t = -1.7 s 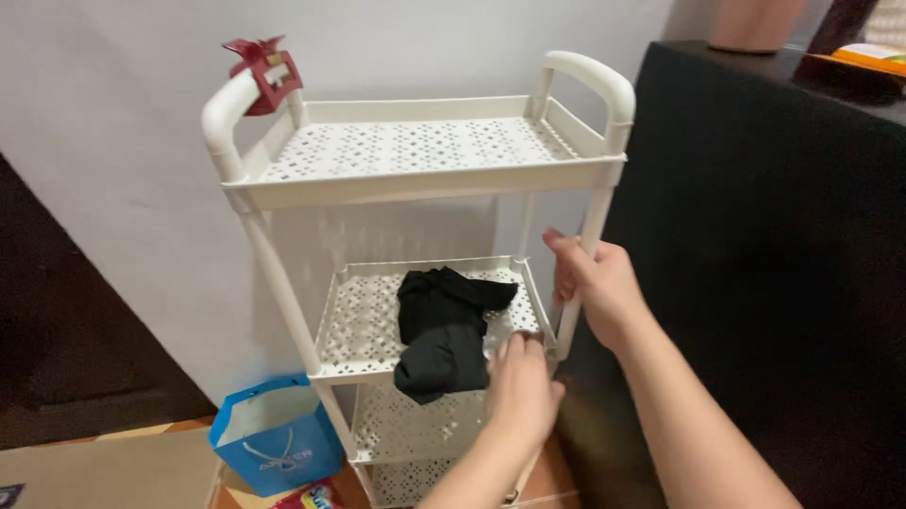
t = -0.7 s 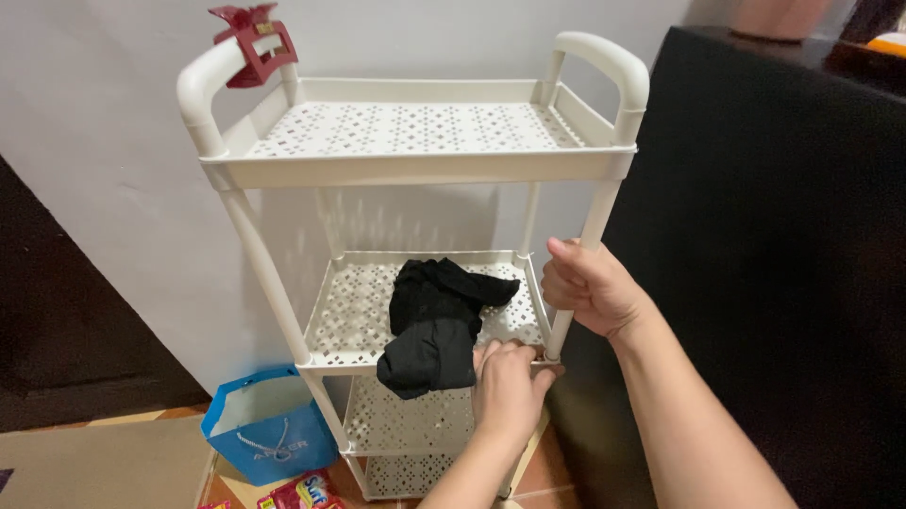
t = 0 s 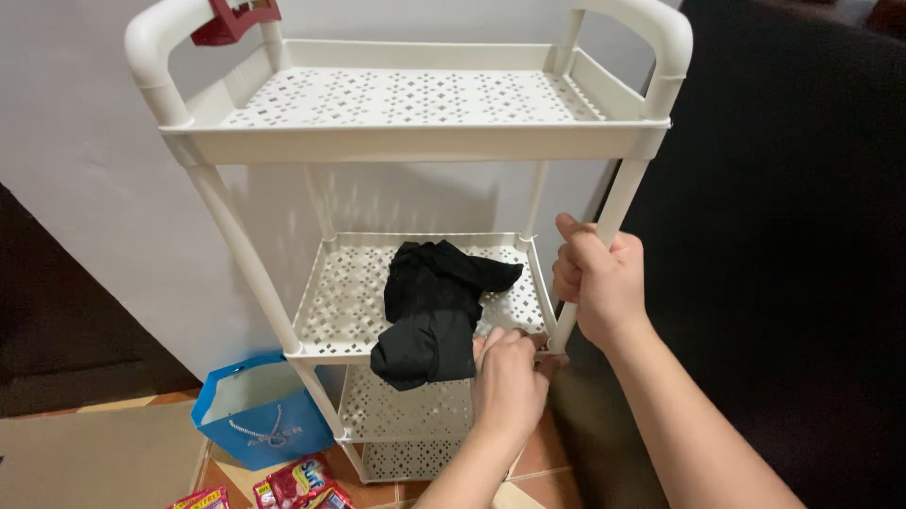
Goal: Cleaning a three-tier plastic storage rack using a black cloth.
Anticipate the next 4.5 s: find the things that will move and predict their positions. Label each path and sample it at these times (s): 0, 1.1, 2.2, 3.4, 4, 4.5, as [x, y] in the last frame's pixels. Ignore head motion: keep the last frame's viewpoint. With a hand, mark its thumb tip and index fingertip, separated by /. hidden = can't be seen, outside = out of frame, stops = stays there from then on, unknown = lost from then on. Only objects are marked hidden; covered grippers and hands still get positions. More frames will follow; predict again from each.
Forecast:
white plastic storage rack: [422, 262] [420, 262] [411, 257] [408, 246] [410, 239] [407, 234]
left hand: [557, 361]/[542, 353] [546, 360]/[554, 348] [544, 357]/[534, 358] [557, 343]/[543, 335] [623, 290]/[562, 248] [611, 203]/[603, 238]
right hand: [566, 227]/[584, 259] [588, 204]/[585, 241] [545, 229]/[566, 251] [574, 172]/[554, 208] outside outside/[593, 4]

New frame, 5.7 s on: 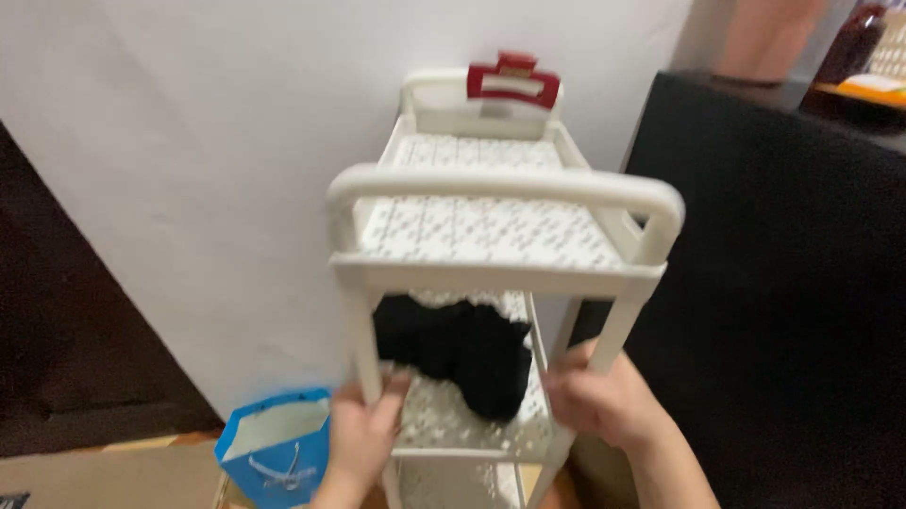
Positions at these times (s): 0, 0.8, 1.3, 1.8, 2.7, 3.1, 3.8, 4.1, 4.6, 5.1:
white plastic storage rack: [474, 325] [455, 360] [458, 369] [465, 373] [469, 360] [479, 399] [459, 411] [416, 373] [449, 365] [493, 349]
black cleaning cloth: [456, 348] [456, 348] [456, 348] [456, 348] [456, 348] [456, 348] [456, 348] [456, 348] [397, 408] [459, 383]
left hand: [405, 384]/[406, 410] [556, 483]/[548, 453] [577, 493]/[558, 463] [589, 502]/[572, 468] outside/[557, 487] outside outside outside outside/[336, 482] [362, 498]/[349, 445]
right hand: [556, 385]/[567, 400] [547, 382]/[575, 414] [554, 388]/[583, 420] [566, 398]/[580, 426] [553, 382]/[562, 428] [549, 419]/[575, 461] outside [416, 466]/outside [322, 434]/[375, 349] [400, 407]/[434, 354]

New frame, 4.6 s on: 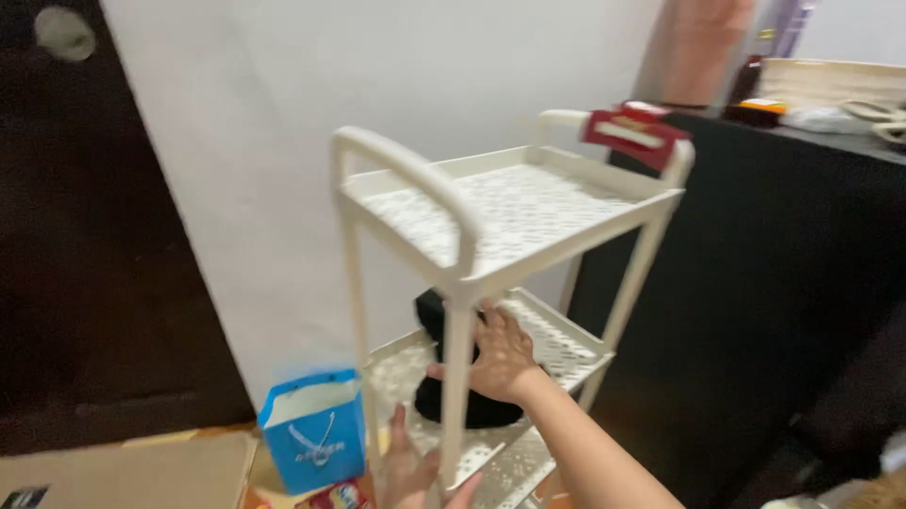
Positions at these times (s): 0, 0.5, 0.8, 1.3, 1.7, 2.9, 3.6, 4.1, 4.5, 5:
white plastic storage rack: [495, 332] [531, 312] [546, 292] [561, 297] [541, 296] [552, 302] [527, 307] [542, 320] [541, 324] [546, 317]
black cleaning cloth: [460, 375] [499, 352] [498, 366] [483, 359] [507, 386] [472, 306] [518, 288] [470, 368] [585, 313] [482, 371]
left hand: [467, 480]/[441, 429] [464, 440]/[441, 401] [456, 439]/[443, 416] [467, 410]/[442, 367] [464, 403]/[439, 366] [467, 391]/[430, 363] [442, 373]/[436, 357] [449, 372]/[451, 362] [447, 372]/[452, 362] [448, 365]/[444, 353]
right hand: [440, 376]/[463, 306] [483, 357]/[495, 314] [503, 367]/[493, 328] [482, 351]/[461, 307] [528, 408]/[484, 353] [465, 311]/[468, 259] [544, 291]/[533, 259] [521, 369]/[483, 341] [580, 335]/[596, 309] [495, 364]/[489, 339]

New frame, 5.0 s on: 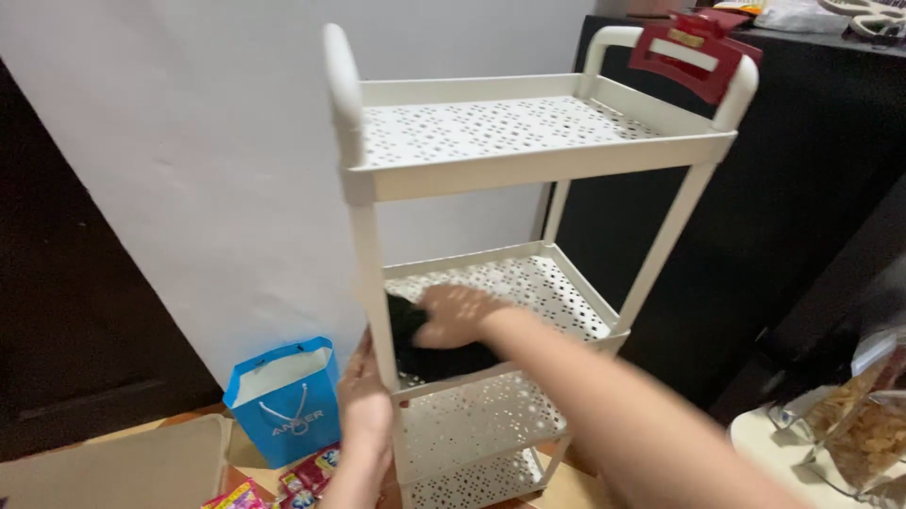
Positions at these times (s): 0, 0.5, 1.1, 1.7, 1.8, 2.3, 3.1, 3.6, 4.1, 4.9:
white plastic storage rack: [495, 290] [508, 294] [467, 302] [485, 307] [487, 312] [479, 320] [493, 357] [494, 356] [488, 342] [468, 349]
black cleaning cloth: [429, 346] [554, 404] [565, 406] [565, 403] [553, 434] [573, 376] [473, 447] [475, 432] [477, 464] [557, 479]
left hand: [373, 342]/[377, 327] [417, 369]/[398, 357] [452, 428]/[435, 418] [434, 398]/[430, 411] [434, 394]/[427, 410] [432, 398]/[426, 412] [480, 414]/[453, 427] [481, 415]/[456, 422] [492, 417]/[467, 427] [366, 379]/[344, 367]
right hand: [426, 343]/[428, 313] [569, 410]/[562, 392] [540, 434]/[543, 414] [550, 396]/[563, 383] [541, 421]/[552, 405] [547, 373]/[567, 361] [437, 466]/[452, 424] [440, 437]/[452, 422] [443, 470]/[462, 451] [567, 487]/[557, 436]

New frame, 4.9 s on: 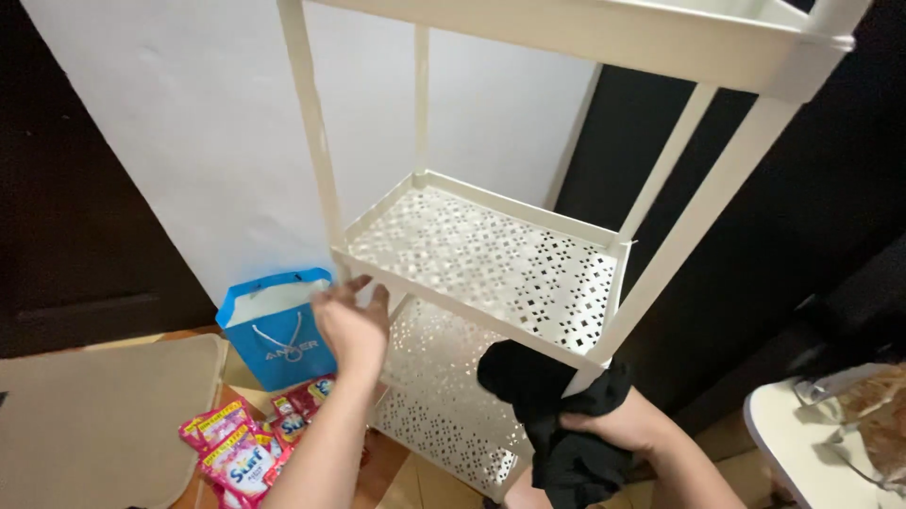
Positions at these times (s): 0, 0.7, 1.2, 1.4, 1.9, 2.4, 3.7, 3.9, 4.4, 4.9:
white plastic storage rack: [488, 276] [492, 222] [484, 226] [478, 245] [475, 266] [483, 273] [487, 262] [492, 260] [491, 239] [506, 246]
black cleaning cloth: [559, 413] [581, 335] [521, 395] [438, 373] [428, 377] [438, 352] [418, 365] [392, 351] [362, 314] [419, 320]
left hand: [385, 287]/[365, 274] [382, 294]/[371, 305] [381, 297]/[381, 326] [399, 301]/[390, 324] [416, 305]/[399, 325] [414, 308]/[397, 323] [365, 231]/[360, 212] [363, 205]/[375, 202] [376, 217]/[374, 219] [379, 213]/[388, 219]
right hand: [568, 420]/[565, 375] [578, 306]/[595, 302] [523, 364]/[538, 358] [417, 380]/[430, 340] [391, 375]/[408, 350] [385, 366]/[407, 341] [440, 330]/[440, 321] [415, 300]/[413, 291] [404, 293]/[429, 278] [420, 299]/[467, 263]

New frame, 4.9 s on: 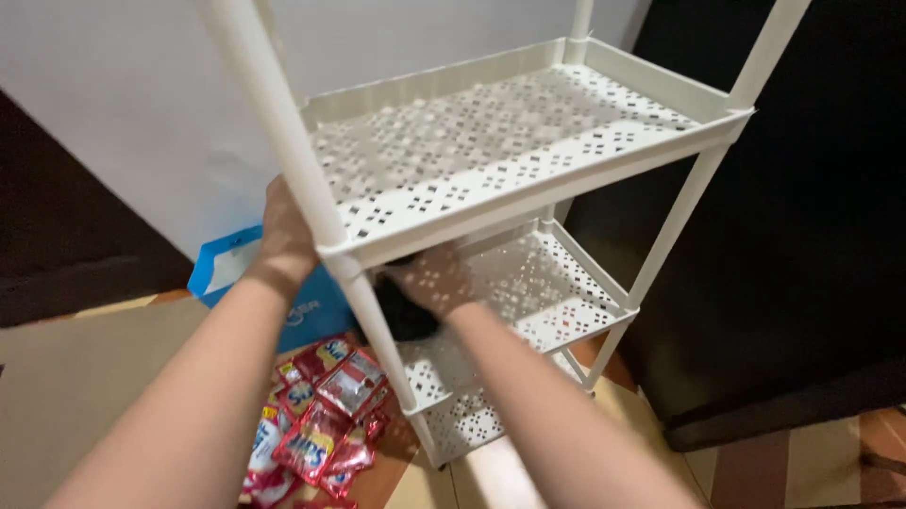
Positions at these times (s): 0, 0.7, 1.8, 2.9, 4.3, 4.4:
white plastic storage rack: [503, 198] [508, 210] [529, 212] [530, 209] [520, 220] [532, 215]
black cleaning cloth: [403, 304] [495, 342] [473, 360] [474, 376] [583, 367] [547, 354]
left hand: [322, 174]/[338, 181] [386, 364]/[393, 365] [379, 369]/[388, 355] [376, 361]/[388, 352] [386, 370]/[388, 358] [399, 363]/[401, 361]
right hand: [401, 278]/[455, 224] [499, 330]/[492, 288] [420, 335]/[416, 298] [415, 344]/[404, 318] [546, 366]/[515, 336] [489, 318]/[494, 302]

